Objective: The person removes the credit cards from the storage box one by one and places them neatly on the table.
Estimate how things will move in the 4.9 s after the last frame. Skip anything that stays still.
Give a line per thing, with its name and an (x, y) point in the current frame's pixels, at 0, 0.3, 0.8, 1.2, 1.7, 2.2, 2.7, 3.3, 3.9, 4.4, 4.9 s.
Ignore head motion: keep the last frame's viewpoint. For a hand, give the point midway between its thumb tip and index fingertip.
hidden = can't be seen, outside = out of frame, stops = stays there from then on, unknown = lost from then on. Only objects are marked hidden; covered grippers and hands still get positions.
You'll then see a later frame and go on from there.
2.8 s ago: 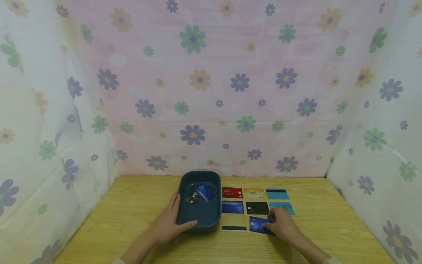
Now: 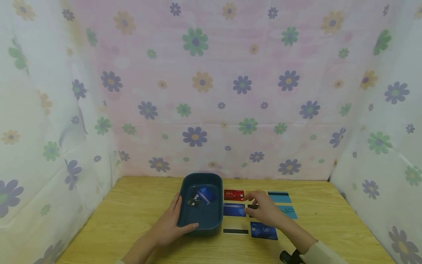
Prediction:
blue card with silver stripe: (207, 195) (207, 195) (207, 195) (207, 195) (207, 195) (207, 195) (202, 191) (200, 194) (197, 199) (197, 198) (197, 194)
right hand: (239, 206) (231, 202) (223, 201) (218, 200) (210, 199) (197, 192) (198, 190) (200, 194) (196, 200) stops

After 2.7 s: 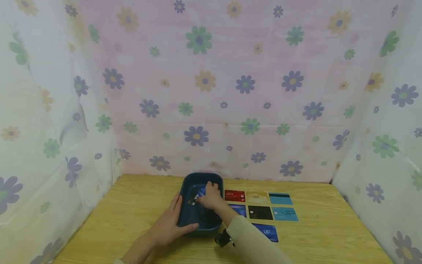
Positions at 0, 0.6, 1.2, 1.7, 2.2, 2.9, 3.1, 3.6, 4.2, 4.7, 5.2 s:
blue card with silver stripe: (202, 191) (201, 194) (197, 199) (197, 198) (198, 194) (196, 190) (196, 189) (199, 190) (207, 193) (214, 195) (226, 198)
right hand: (199, 190) (200, 194) (196, 200) (197, 199) (197, 199) (193, 193) (193, 192) (195, 191) (202, 191) (209, 193) (221, 193)

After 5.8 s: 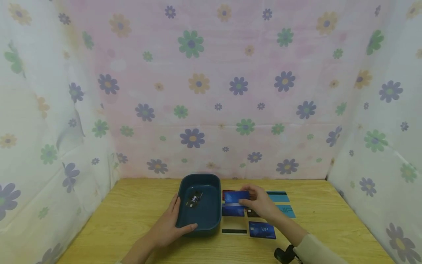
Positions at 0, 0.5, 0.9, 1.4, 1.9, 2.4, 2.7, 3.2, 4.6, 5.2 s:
blue card with silver stripe: (237, 199) (246, 203) (258, 210) (278, 222) (287, 229) stops
right hand: (234, 196) (243, 198) (255, 205) (275, 217) (284, 224) (287, 224) (286, 223) (286, 224) (249, 206) (231, 206)

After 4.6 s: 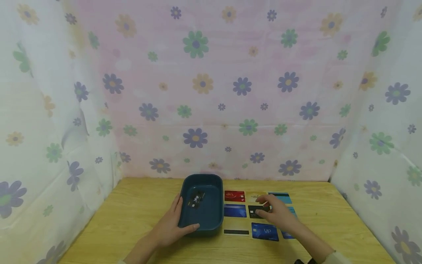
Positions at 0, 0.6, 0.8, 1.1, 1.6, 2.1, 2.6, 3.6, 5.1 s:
right hand: (251, 206) (234, 206) (226, 207) (218, 206) (205, 205) (197, 200) (195, 194) (195, 203) (193, 200)

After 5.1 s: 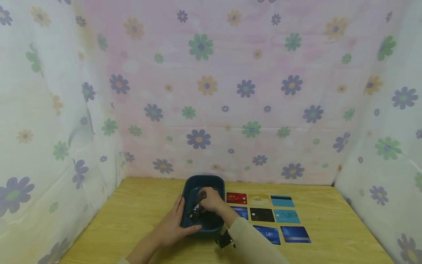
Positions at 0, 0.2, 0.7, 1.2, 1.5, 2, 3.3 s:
black VIP card: (197, 208) (198, 208) (203, 206) (208, 209) (213, 207) (225, 205) hidden
right hand: (195, 200) (195, 201) (201, 198) (207, 200) (212, 199) (224, 201) unknown

